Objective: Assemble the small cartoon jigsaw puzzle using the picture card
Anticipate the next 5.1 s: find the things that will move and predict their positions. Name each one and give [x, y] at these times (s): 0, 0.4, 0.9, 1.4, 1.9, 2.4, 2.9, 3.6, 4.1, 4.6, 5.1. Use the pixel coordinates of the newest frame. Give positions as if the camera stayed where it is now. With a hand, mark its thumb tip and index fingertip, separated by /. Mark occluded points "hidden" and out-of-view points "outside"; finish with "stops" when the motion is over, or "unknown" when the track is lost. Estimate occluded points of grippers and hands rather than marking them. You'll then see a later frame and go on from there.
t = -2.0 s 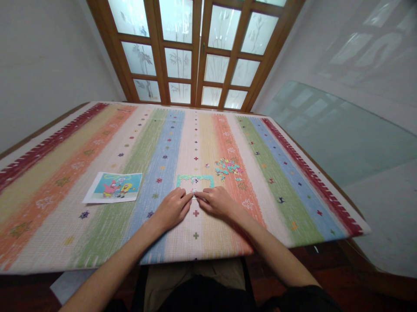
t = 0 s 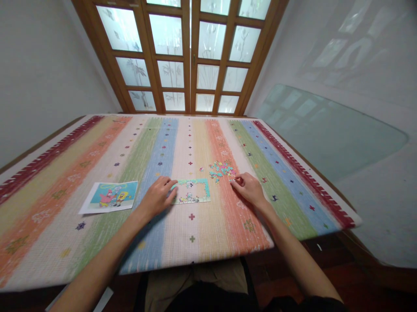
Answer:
small light blue jigsaw piece: [231, 179] [229, 178] [227, 181] [226, 183] [206, 183] [192, 183] stops
left hand: [176, 188]/[178, 185] [175, 183]/[178, 181] [175, 185]/[178, 183] [176, 186]/[179, 181] [177, 187]/[180, 181] [176, 187]/[179, 183] [176, 187]/[179, 184] [190, 205]/[193, 192] stops
right hand: [233, 181]/[234, 182] [230, 183]/[229, 184] [229, 184]/[229, 184] [228, 184]/[230, 185] [207, 184]/[207, 184] [194, 185]/[193, 185] [194, 183]/[194, 185] [193, 187]/[194, 186] [192, 187]/[192, 186] [193, 187]/[191, 187] [194, 190]/[192, 191]

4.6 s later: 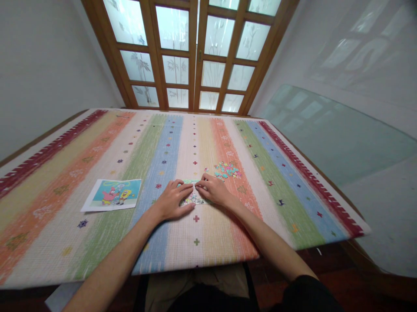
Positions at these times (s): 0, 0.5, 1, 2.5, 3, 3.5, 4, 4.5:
left hand: [194, 205]/[197, 193] [194, 204]/[197, 193] [194, 204]/[196, 193] [187, 194]/[193, 187] [180, 187]/[181, 178] stops
right hand: [197, 188]/[195, 187] [198, 190]/[196, 191] [209, 182]/[204, 180] [224, 184]/[223, 184] [229, 185]/[224, 183] [238, 180]/[236, 180] [239, 177]/[237, 176] [236, 177]/[235, 174]

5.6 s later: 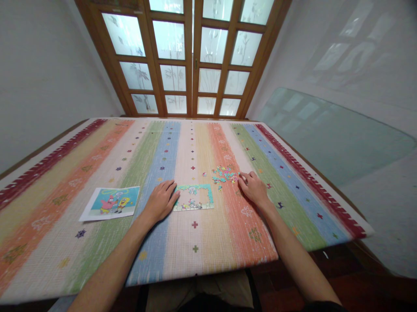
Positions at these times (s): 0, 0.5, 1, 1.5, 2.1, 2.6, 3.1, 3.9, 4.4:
right hand: [240, 178]/[239, 176] [235, 177]/[235, 176] [224, 187]/[222, 184] [228, 186]/[225, 185] [228, 183]/[229, 178] [229, 184]/[230, 179] [228, 183]/[229, 179] [216, 175]/[212, 173] [215, 172]/[214, 172]

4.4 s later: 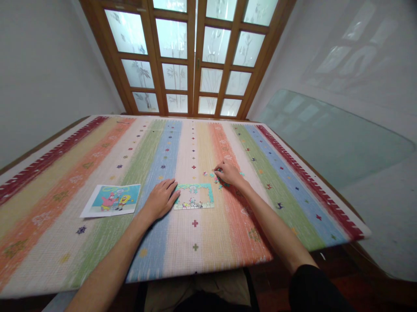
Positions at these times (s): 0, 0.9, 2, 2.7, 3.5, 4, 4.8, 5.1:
small multicolored jigsaw piece: [214, 171] [212, 170] [191, 189] [193, 192] [192, 194] [192, 195] [193, 194] hidden
right hand: [216, 172]/[215, 171] [215, 171]/[214, 172] [194, 191]/[191, 191] [194, 193]/[194, 191] [192, 197]/[192, 194] [197, 197]/[192, 197] [231, 178]/[226, 177] [242, 178]/[236, 177]

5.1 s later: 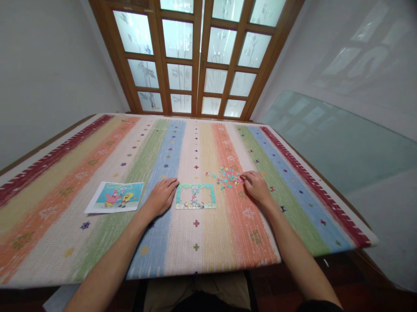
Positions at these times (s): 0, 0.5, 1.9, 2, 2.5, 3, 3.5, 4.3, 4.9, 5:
right hand: [245, 179]/[238, 179] [246, 180]/[239, 178] [244, 181]/[240, 181] [244, 181]/[240, 180] [235, 184]/[231, 183] [236, 183]/[233, 182] [243, 181]/[239, 179] [242, 182]/[238, 182] stops

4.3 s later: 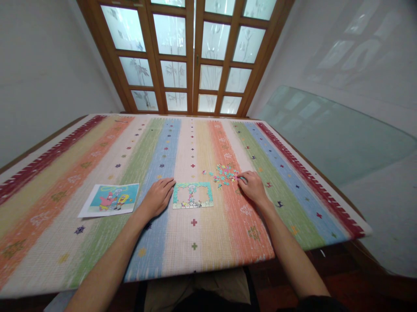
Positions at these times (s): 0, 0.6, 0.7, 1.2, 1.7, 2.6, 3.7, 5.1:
right hand: [239, 179]/[236, 179] [237, 179]/[234, 180] [237, 179]/[234, 180] [236, 180]/[233, 178] [234, 182]/[231, 181] [235, 184]/[231, 184] [228, 172]/[226, 172] [222, 164]/[219, 164]

